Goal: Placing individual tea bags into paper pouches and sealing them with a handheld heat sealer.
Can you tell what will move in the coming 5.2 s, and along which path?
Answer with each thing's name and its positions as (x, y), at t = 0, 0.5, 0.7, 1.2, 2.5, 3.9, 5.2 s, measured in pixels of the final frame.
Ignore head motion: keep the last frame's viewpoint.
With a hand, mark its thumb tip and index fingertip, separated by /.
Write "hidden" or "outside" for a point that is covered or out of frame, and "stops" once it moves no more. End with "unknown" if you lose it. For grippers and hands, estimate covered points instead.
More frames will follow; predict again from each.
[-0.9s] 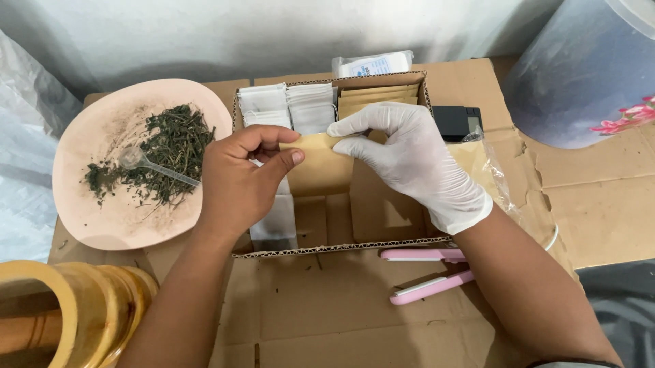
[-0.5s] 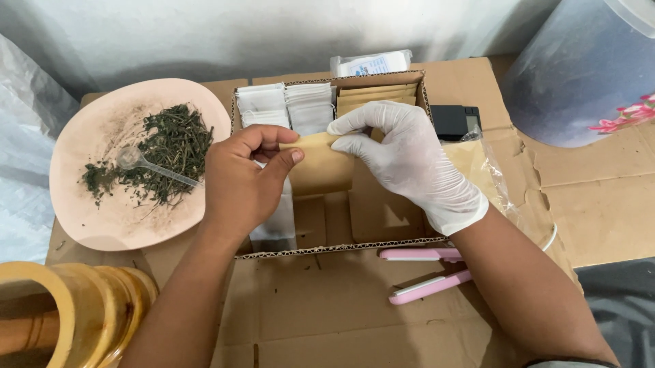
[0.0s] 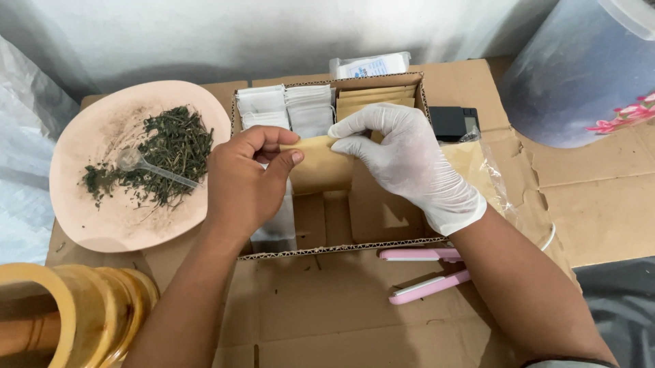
brown paper pouch: (318, 166) (320, 168) (321, 169) (323, 168) (326, 174) (341, 207) (332, 205)
left hand: (298, 155)/(296, 142) (298, 152)/(297, 144) (300, 151)/(297, 144) (311, 155)/(303, 144) (308, 151)/(310, 155) (329, 189)/(332, 174) (311, 175)/(318, 178)
right hand: (329, 143)/(330, 129) (331, 141)/(332, 133) (332, 143)/(336, 138) (331, 144)/(335, 141) (334, 147)/(339, 151) (358, 182)/(342, 175) (341, 177)/(328, 172)

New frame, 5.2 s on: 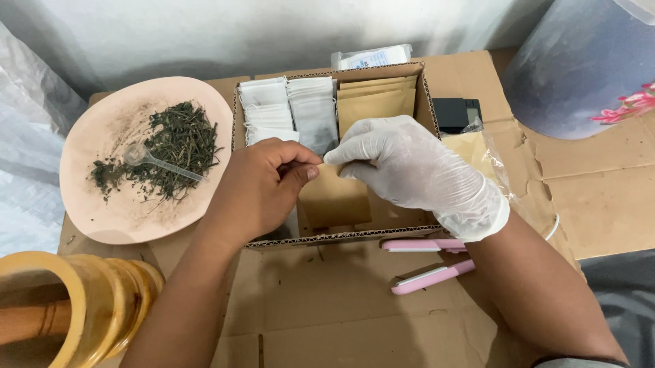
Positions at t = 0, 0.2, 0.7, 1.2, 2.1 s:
brown paper pouch: (334, 195) (335, 196) (332, 195) (340, 177) (375, 218)
left hand: (313, 166)/(320, 169) (316, 172)/(320, 171) (316, 171)/(316, 171) (335, 188)/(334, 148) (383, 251)/(386, 196)
right hand: (342, 167)/(329, 162) (341, 169)/(329, 164) (341, 164)/(333, 155) (355, 168)/(341, 152) (403, 229)/(399, 221)

